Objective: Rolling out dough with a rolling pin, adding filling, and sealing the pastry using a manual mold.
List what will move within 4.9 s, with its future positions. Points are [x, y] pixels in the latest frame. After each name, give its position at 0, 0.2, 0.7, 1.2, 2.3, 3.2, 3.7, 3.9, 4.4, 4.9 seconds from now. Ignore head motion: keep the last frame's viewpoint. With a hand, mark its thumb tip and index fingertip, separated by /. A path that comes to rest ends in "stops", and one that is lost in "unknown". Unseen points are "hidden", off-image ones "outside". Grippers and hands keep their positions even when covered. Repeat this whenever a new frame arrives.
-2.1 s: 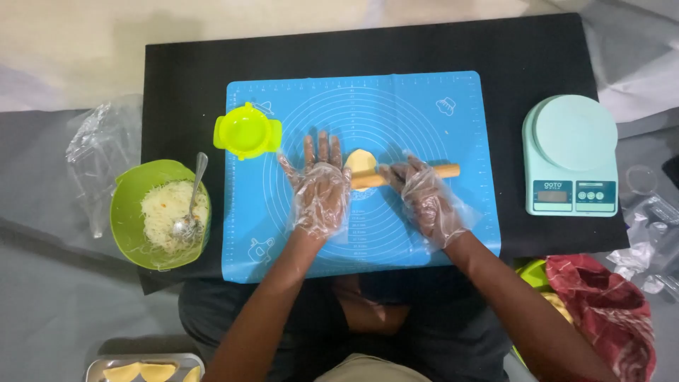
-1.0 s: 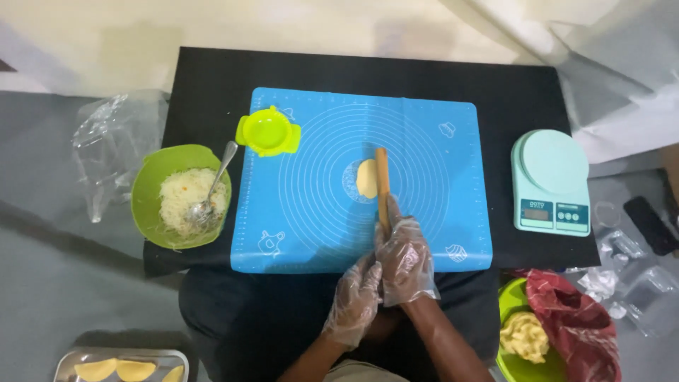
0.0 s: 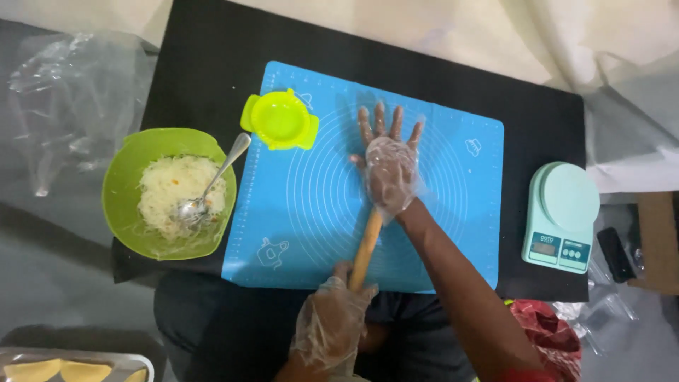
wooden rolling pin: [373, 225] [368, 219] [367, 218] [377, 227] [410, 202] [431, 185] [442, 171] [449, 180] [432, 179] [423, 152]
left hand: [373, 283]/[357, 268] [371, 287]/[350, 262] [351, 276]/[342, 254] [360, 278]/[353, 259] [369, 183]/[368, 172] [394, 136]/[393, 101] [400, 111]/[394, 78] [403, 133]/[394, 97] [394, 149]/[382, 117] [385, 110]/[381, 78]
right hand: [342, 156]/[361, 107] [332, 147]/[347, 97] [373, 121]/[385, 79] [347, 166]/[356, 121] [422, 178]/[424, 202] [429, 169]/[438, 121] [408, 171]/[423, 135] [411, 174]/[426, 138] [397, 177]/[404, 145] [399, 153]/[400, 122]

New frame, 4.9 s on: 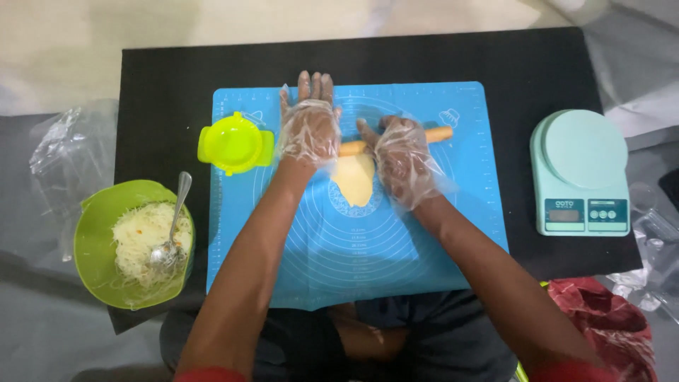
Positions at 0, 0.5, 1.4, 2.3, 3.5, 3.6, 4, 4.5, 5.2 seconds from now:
wooden rolling pin: [382, 143] [444, 146] [440, 160] [429, 158] [408, 193] [411, 193] [418, 186] [390, 207] [361, 217]
flattened piece of pale dough: [353, 177] [353, 176] [356, 162] [362, 189] stops
left hand: [338, 107]/[327, 76] [384, 212]/[355, 189] [355, 178]/[342, 168] [336, 146]/[340, 137] [385, 137]/[392, 105] [392, 135]/[397, 100] [411, 112]/[398, 60] [384, 129]/[369, 100] [343, 145]/[343, 114]
right hand: [369, 147]/[360, 116] [424, 144]/[443, 134] [361, 181]/[379, 151] [419, 175]/[433, 157] [397, 192]/[417, 200] [400, 188]/[420, 198] [410, 183]/[429, 189] [387, 203]/[398, 204] [357, 224]/[364, 217]

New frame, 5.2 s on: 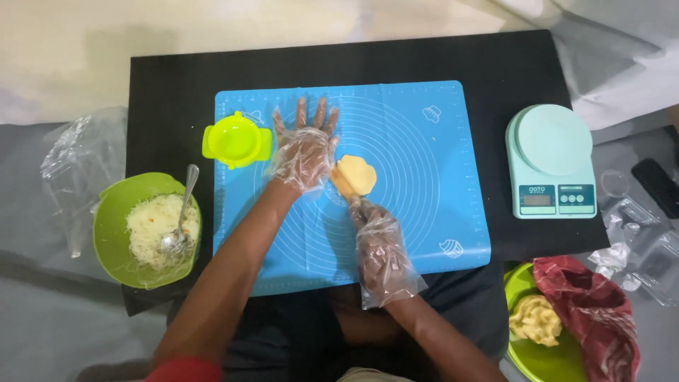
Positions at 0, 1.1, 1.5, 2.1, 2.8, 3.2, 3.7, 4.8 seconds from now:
wooden rolling pin: [354, 202] [382, 175] [382, 188] [379, 202] [387, 186] [380, 189] [379, 213] [371, 215]
left hand: [337, 138]/[336, 111] [333, 144]/[326, 112] [329, 164]/[320, 134] [329, 190]/[320, 160] [349, 161]/[334, 131] [343, 174]/[330, 141] [340, 216]/[330, 179] [361, 297]/[367, 290]
right hand: [351, 211]/[357, 205] [407, 179]/[377, 151] [401, 197]/[363, 172] [383, 239]/[371, 201] [408, 198]/[379, 171] [403, 200]/[373, 171] [397, 242]/[384, 200] [380, 260]/[390, 227]

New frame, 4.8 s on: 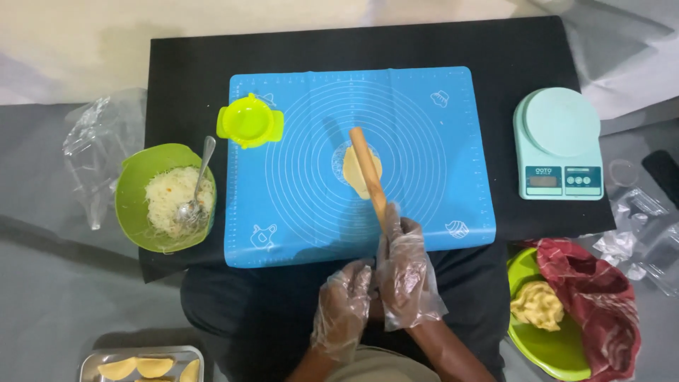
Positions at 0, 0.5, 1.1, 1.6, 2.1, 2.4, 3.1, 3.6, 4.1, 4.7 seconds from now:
wooden rolling pin: [376, 191] [360, 201] [368, 221] [381, 221] [393, 209] [372, 218] [387, 207] [386, 188] [384, 166] [390, 141]
left hand: [366, 270]/[372, 266] [370, 255]/[376, 251] [382, 248]/[384, 255] [391, 244]/[400, 252] [409, 254]/[411, 254] [392, 248]/[394, 253] [406, 241]/[409, 253] [358, 243]/[347, 242] [351, 167]/[339, 142] [346, 119]/[338, 98]
right hand: [385, 237]/[394, 205] [374, 241]/[378, 217] [306, 163]/[318, 112] [335, 156]/[356, 106] [382, 135]/[409, 96] [312, 160]/[330, 106] [364, 131]/[384, 97] [426, 175]/[405, 146] [385, 165]/[394, 155] [383, 126]/[401, 132]

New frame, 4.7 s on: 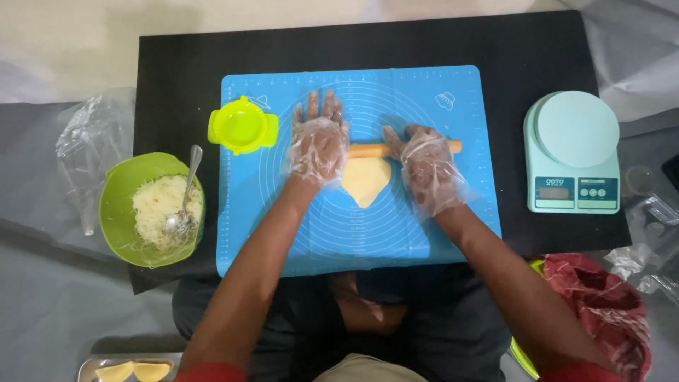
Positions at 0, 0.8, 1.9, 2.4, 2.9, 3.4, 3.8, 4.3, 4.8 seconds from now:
wooden rolling pin: [393, 150] [404, 195] [407, 202] [418, 182] [400, 198] [362, 200] [339, 201] [357, 197] [335, 199]
left hand: [346, 127]/[338, 103] [366, 143]/[361, 114] [386, 144]/[383, 111] [413, 117]/[414, 82] [410, 106]/[407, 72] [381, 134]/[383, 99] [348, 135]/[353, 104] [390, 128]/[381, 95] [350, 133]/[344, 98]
right hand: [385, 134]/[405, 139] [390, 200]/[402, 191] [422, 212]/[414, 175] [423, 193]/[418, 160] [418, 188]/[411, 188] [379, 200]/[379, 213] [356, 206]/[357, 218] [367, 199]/[365, 212] [350, 198]/[348, 210]

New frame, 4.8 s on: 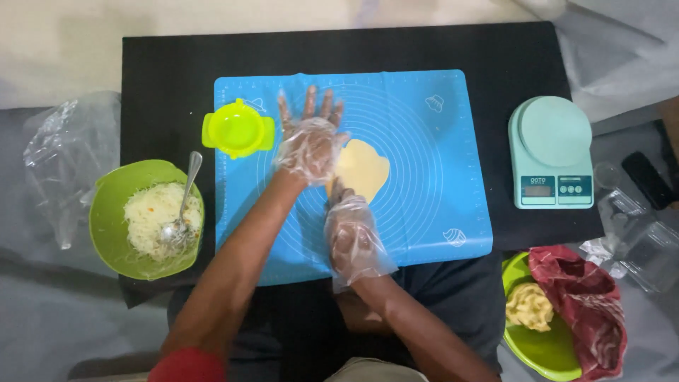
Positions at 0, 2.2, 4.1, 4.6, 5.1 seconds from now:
wooden rolling pin: [336, 199] [409, 179] [460, 136] stops
left hand: [349, 135]/[342, 100] [346, 161]/[337, 121] [301, 137]/[321, 120] [286, 133]/[313, 114] [331, 159]/[335, 145]
right hand: [352, 198]/[349, 210] [419, 183]/[413, 192] [374, 154]/[369, 160] [363, 142]/[358, 147] [363, 150]/[360, 149]

